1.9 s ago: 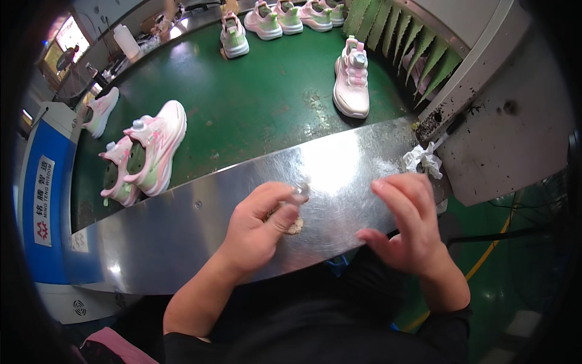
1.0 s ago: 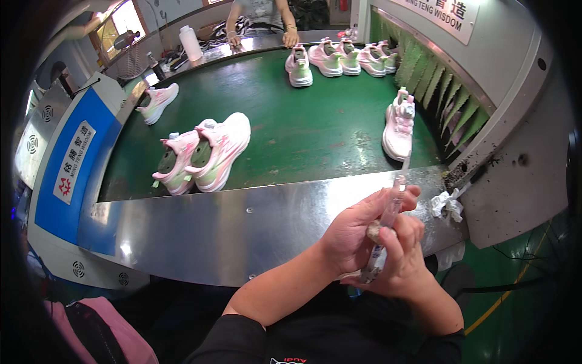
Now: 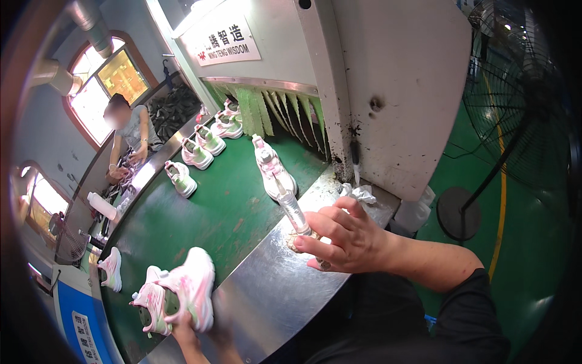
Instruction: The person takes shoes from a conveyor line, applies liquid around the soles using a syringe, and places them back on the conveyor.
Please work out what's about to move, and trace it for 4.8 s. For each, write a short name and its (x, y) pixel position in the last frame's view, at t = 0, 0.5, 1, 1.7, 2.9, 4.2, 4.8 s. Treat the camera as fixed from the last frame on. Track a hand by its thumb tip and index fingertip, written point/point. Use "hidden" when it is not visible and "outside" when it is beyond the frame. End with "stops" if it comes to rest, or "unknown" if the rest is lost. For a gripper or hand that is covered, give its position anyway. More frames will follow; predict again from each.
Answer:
clear syringe with tape-wrapped grip: (298, 224) (294, 227) (275, 255) (266, 252) (288, 262) (346, 251) (336, 229)
pink and green sneaker: (192, 288) (231, 302) (231, 302) (231, 302) (231, 302) (245, 319) (242, 310)
left hand: (188, 312)/(176, 304) (213, 336)/(202, 309) (243, 262)/(268, 219) (242, 260)/(279, 244) (266, 287)/(306, 250) (198, 277)/(200, 273) (210, 262)/(231, 269)
right hand: (315, 257)/(296, 240) (312, 255)/(294, 247) (299, 278)/(275, 282) (290, 284)/(265, 277) (290, 273)/(273, 298) (359, 290)/(339, 241) (347, 270)/(329, 222)

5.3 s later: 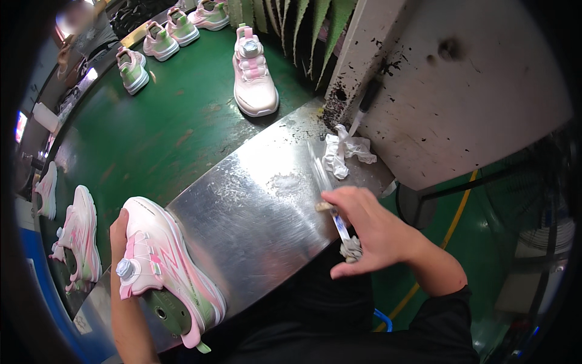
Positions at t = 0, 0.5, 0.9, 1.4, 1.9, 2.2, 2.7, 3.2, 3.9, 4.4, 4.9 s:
clear syringe with tape-wrapped grip: (331, 206) (322, 241) (337, 248) (328, 240) (336, 253) (296, 304) outside outside (203, 358) (225, 321) (242, 311)
pink and green sneaker: (168, 268) (160, 287) (151, 285) (111, 233) (171, 256) (173, 282) (179, 310) (182, 316) (179, 310) (172, 292) (183, 288)
left hand: (122, 207)/(148, 217) (95, 244)/(119, 208) (79, 262)/(85, 225) (47, 217)/(60, 193) (100, 226)/(116, 200) (113, 273)/(118, 221) (154, 328)/(116, 277) (159, 334)/(117, 287) (138, 321)/(109, 265) (110, 296)/(106, 241) (106, 267)/(118, 245)
right hand: (334, 270)/(327, 192) (344, 307)/(319, 225) (372, 324)/(340, 225) (349, 309)/(335, 217) (395, 316)/(342, 225) (468, 347)/(274, 274) unknown

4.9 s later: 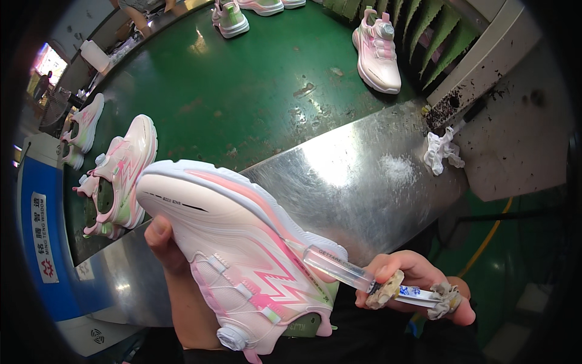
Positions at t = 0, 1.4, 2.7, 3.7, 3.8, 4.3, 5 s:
clear syringe with tape-wrapped grip: (373, 284) (391, 299) (358, 300) (378, 354) (391, 360) (436, 358) (427, 348)
pink and green sneaker: (244, 257) (245, 244) (229, 271) (281, 288) (292, 290) (313, 285) (329, 269)
left hand: (159, 220)/(181, 195) (174, 181)/(194, 161) (181, 306)/(167, 273) (282, 347)/(298, 311) (300, 333)/(318, 309) (352, 292)/(363, 280) (374, 293)/(378, 244)
right hand: (476, 310)/(381, 271) (464, 325)/(394, 294) (409, 355)/(350, 295) outside/(369, 349) outside/(388, 357) unknown

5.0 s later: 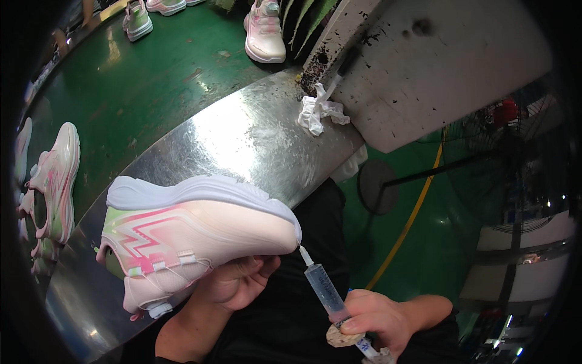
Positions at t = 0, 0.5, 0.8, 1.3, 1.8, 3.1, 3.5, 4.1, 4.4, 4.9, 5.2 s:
clear syringe with tape-wrapped grip: (340, 317) (317, 313) (312, 311) (305, 291) (273, 188) (274, 159) (280, 155) (283, 156) (302, 156) (306, 142) (310, 153)
pink and green sneaker: (193, 237) (180, 219) (176, 219) (168, 233) (152, 199) (201, 37) stops
pink and green sneaker: (56, 184) (56, 184) (56, 184) (56, 184) (56, 184) (56, 184) (56, 184) (56, 184) (56, 184) (76, 155) (82, 140)
left hand: (254, 261)/(252, 210) (247, 256)/(261, 222) (240, 253)/(261, 224) (205, 262)/(236, 250) (145, 273)/(155, 246) unknown
right hand: outside/(347, 331) (315, 361)/(309, 326) (309, 362)/(307, 326) (313, 336)/(315, 309) (252, 222)/(273, 160) (247, 211)/(274, 152) (254, 206)/(284, 145) (256, 210)/(286, 148) (279, 198)/(310, 140) (289, 187)/(311, 129) (294, 196)/(318, 130)

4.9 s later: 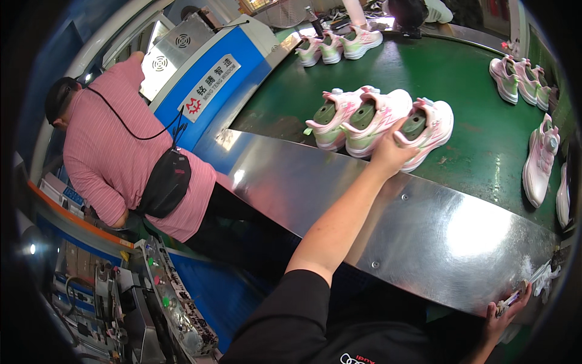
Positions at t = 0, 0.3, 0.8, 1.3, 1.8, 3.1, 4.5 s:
clear syringe with tape-wrapped grip: (523, 289) (518, 298) (510, 304) (504, 307) (524, 301) (502, 307) (473, 302)
pink and green sneaker: (424, 132) (440, 132) (460, 216) (436, 209) (455, 239) (447, 249) (435, 223)
left hand: (418, 151)/(407, 118) (431, 149)/(422, 115) (392, 248)/(395, 191) (434, 147)/(431, 150) (431, 218)/(442, 171) (426, 257)/(454, 197) (395, 167)/(405, 169)
right hand: (494, 304)/(529, 284) (491, 312)/(530, 289) (474, 335)/(515, 298) (476, 342)/(514, 299) unknown

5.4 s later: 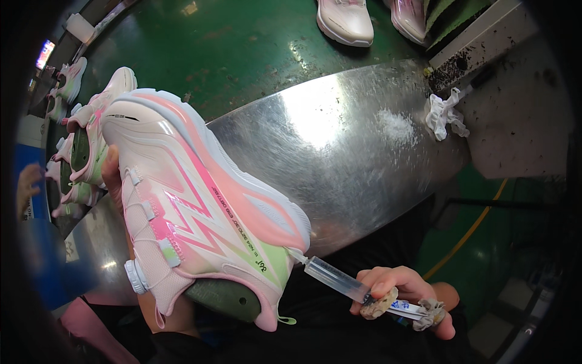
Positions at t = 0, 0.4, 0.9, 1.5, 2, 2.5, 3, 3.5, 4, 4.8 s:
clear syringe with tape-wrapped grip: (368, 297) (365, 293) (348, 275) (333, 282) (334, 299) (359, 348) (426, 360) (439, 350) (419, 342) (397, 330)
pink and green sneaker: (198, 209) (191, 218) (182, 225) (172, 243) (206, 252) (218, 255) (260, 260) (277, 252) (294, 236) (288, 218)
left hand: (100, 174)/(123, 128) (110, 224)/(116, 165) (144, 272)/(119, 228) (138, 291)/(133, 264) (207, 338)/(208, 296) (250, 343)/(268, 296) (317, 308)/(334, 260) (343, 291)/(355, 225) (346, 273)/(360, 240) (340, 265)/(375, 241)
right hand: (459, 331)/(375, 291) (453, 326)/(369, 288) (420, 333)/(341, 271) (398, 349)/(325, 275) outside/(334, 297) outside/(351, 346) unknown

